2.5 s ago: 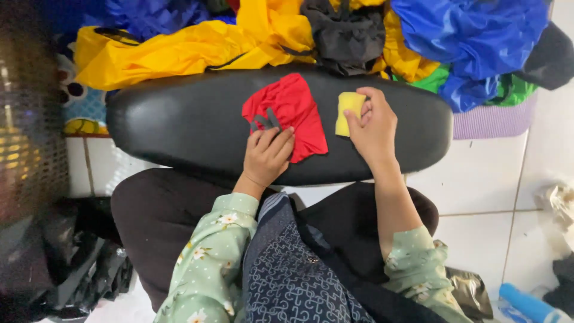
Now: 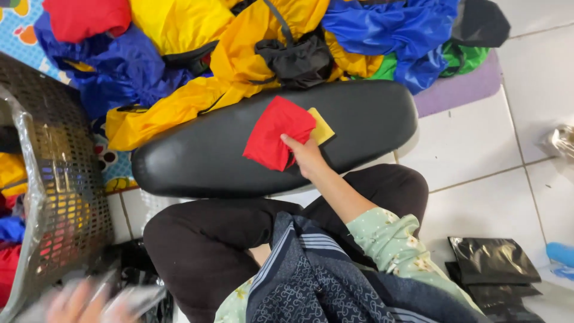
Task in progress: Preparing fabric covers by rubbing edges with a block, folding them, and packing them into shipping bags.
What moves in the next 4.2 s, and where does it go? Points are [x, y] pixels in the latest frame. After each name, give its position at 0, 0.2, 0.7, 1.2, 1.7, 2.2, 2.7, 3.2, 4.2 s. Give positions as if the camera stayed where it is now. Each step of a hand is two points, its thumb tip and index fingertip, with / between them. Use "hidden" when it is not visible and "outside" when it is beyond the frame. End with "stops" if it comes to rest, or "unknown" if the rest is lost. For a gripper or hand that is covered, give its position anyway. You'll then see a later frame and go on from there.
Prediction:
red folded fabric cover: [278, 133] [292, 121] [316, 95] [344, 100] [335, 113] [335, 113] [310, 164] [298, 178] [280, 189]
clear plastic bag: [126, 296] [217, 183] [247, 135] [243, 131] [242, 129] [236, 126] [236, 127] [237, 128] [207, 136]
left hand: [148, 281]/[134, 256] [230, 144]/[200, 124] [251, 155]/[247, 144] [270, 169]/[262, 159] [278, 173]/[272, 165] [266, 163]/[264, 160] [265, 167]/[268, 161] [262, 168]/[264, 168] [242, 181]/[256, 164]
right hand: [278, 133]/[291, 125] [290, 121]/[304, 116] [314, 103]/[332, 96] [340, 105]/[361, 94] [330, 116]/[347, 104] [330, 116]/[345, 105] [310, 167]/[332, 156] [303, 181]/[317, 168] [280, 182]/[282, 140]

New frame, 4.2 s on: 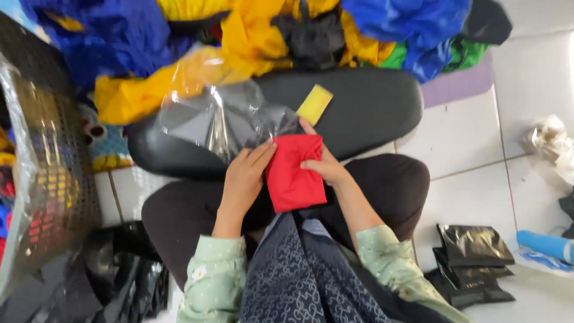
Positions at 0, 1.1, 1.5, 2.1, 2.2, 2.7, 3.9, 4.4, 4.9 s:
red folded fabric cover: [295, 172] [302, 134] [299, 139] [279, 129] [277, 125] [259, 156] [211, 102] [222, 102] [228, 106]
clear plastic bag: [224, 112] [243, 101] [246, 103] [251, 109] [248, 105] [235, 129] [240, 130] [244, 128] [245, 128]
left hand: [258, 163]/[275, 145] [269, 149]/[278, 135] [275, 157]/[286, 139] [260, 165]/[248, 158] [263, 156]/[250, 151] [253, 166]/[243, 163] [234, 140]/[202, 122] [253, 121]/[242, 89] [219, 158]/[224, 145]
right hand: [296, 165]/[299, 123] [303, 134]/[323, 124] [298, 161]/[309, 144] [278, 173]/[274, 144] [283, 167]/[274, 144] [271, 193]/[258, 177] [277, 195]/[271, 186] [310, 110]/[310, 99] [286, 132]/[274, 117]

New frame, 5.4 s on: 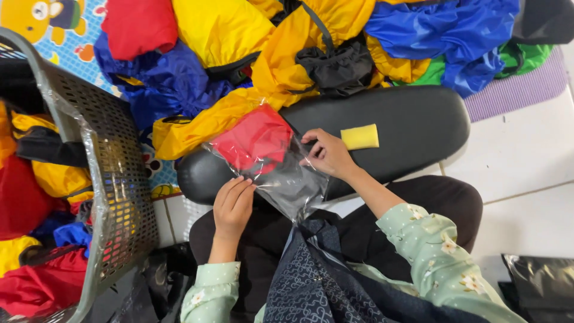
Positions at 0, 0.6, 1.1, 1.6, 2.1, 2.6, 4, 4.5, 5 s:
red folded fabric cover: [255, 140] [275, 156] [288, 153] [286, 154] [283, 146] [285, 145] [281, 129] [282, 128] [283, 139]
clear plastic bag: [271, 161] [283, 157] [294, 177] [296, 182] [285, 151] [289, 137] [278, 121] [279, 123] [282, 134]
left hand: [254, 185]/[254, 187] [224, 153]/[223, 153] [261, 190]/[262, 189] [275, 198]/[277, 184] [259, 167]/[263, 173] [257, 160]/[242, 157] [294, 138]/[286, 113] [293, 140]/[286, 113] [270, 142]/[228, 122]
right hand: [305, 159]/[304, 138] [327, 113]/[320, 113] [333, 176]/[326, 172] [326, 184]/[309, 176] [320, 156]/[312, 156] [321, 138]/[322, 149] [283, 143]/[287, 109] [284, 139]/[284, 108] [298, 136]/[307, 102]

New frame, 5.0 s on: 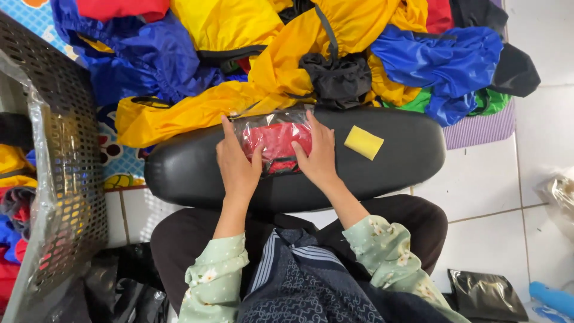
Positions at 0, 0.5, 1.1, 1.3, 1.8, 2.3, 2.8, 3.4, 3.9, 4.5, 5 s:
red folded fabric cover: [278, 145] [286, 145] [283, 169] [281, 169] [280, 166] [282, 159] [285, 158] [287, 190] [373, 165] [336, 179] [362, 165]
clear plastic bag: [277, 140] [286, 150] [282, 169] [281, 168] [283, 166] [285, 160] [288, 158] [288, 190] [373, 165] [336, 179] [362, 165]
black shipping bag: hidden hidden hidden hidden hidden hidden hidden hidden outside [95, 311] [260, 161]
left hand: [263, 147]/[221, 118] [261, 168]/[266, 165] [252, 182]/[247, 183] [249, 177]/[245, 182] [250, 175]/[247, 178] [268, 161]/[260, 141] [263, 160]/[253, 139] [266, 187]/[259, 173] [95, 309]/[62, 322] [162, 266]/[167, 275] [293, 198]/[304, 186]
right hand: [292, 144]/[308, 111] [317, 168]/[323, 162] [320, 181]/[323, 189] [317, 178]/[323, 184] [259, 178]/[253, 151] [268, 163]/[257, 141] [264, 161]/[255, 137] [293, 204]/[280, 190] [372, 169]/[378, 161] [338, 178]/[341, 177] [363, 163]/[367, 159]

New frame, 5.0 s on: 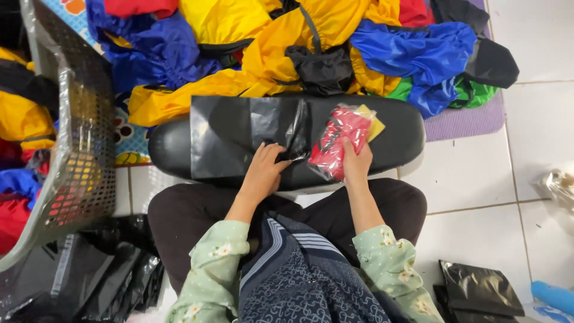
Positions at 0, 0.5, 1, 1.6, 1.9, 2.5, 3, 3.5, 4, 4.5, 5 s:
red folded fabric cover: [341, 142] [323, 146] [323, 152] [320, 193] [314, 179] [326, 157] [328, 165] [327, 164] [321, 160] [334, 157] [330, 161]
clear plastic bag: [341, 142] [323, 146] [323, 153] [321, 195] [315, 180] [326, 153] [326, 166] [326, 165] [320, 162] [333, 160] [330, 162]
black shipping bag: [249, 137] [249, 139] [247, 138] [263, 138] [261, 139] [255, 149] [254, 157] [252, 160] [247, 157] [254, 160] [258, 143]
left hand: [279, 173]/[289, 162] [297, 154]/[290, 130] [288, 148]/[287, 145] [301, 172]/[302, 168] [289, 160]/[289, 159] [302, 153]/[299, 150] [315, 150]/[318, 144] [321, 163]/[318, 154] [301, 153]/[308, 166] [292, 172]/[294, 163] [300, 153]/[305, 145]
right hand: [341, 138]/[346, 137] [327, 142]/[331, 128] [324, 150]/[338, 129] [308, 182]/[308, 168] [335, 152]/[321, 155] [318, 157]/[330, 148] [328, 163]/[330, 150] [335, 144]/[344, 152] [316, 163]/[330, 140] [328, 153]/[348, 143] [328, 154]/[339, 147]

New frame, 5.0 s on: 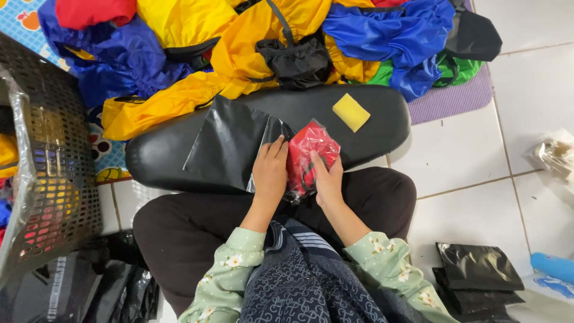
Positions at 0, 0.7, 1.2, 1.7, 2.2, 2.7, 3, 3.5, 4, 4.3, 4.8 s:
red folded fabric cover: [311, 158] [300, 171] [294, 179] [320, 157] [285, 181] [258, 181] [253, 175] [241, 173] hidden hidden hidden
clear plastic bag: [311, 160] [300, 174] [294, 180] [319, 156] [285, 181] [259, 180] [254, 175] [241, 174] hidden hidden hidden
black shipping bag: [237, 146] [234, 159] [230, 155] [257, 137] [240, 134] [234, 132] [229, 128] [231, 129] [257, 156] [254, 152] [260, 151]
left hand: [281, 153]/[285, 143] [275, 168]/[281, 137] [276, 153]/[272, 137] [305, 161]/[309, 155] [259, 175]/[251, 177] [218, 177]/[240, 168] [261, 189]/[247, 174] [255, 182]/[250, 180] [272, 208]/[275, 206] [270, 207]/[277, 209] [257, 206]/[254, 195]
right hand: [307, 151]/[319, 142] [292, 170]/[298, 140] [294, 165]/[293, 150] [312, 159]/[311, 155] [303, 152]/[310, 156] [264, 197]/[252, 185] [259, 181]/[243, 174] [254, 165]/[249, 165] [271, 204]/[267, 207] [264, 197]/[261, 200] [274, 208]/[274, 206]

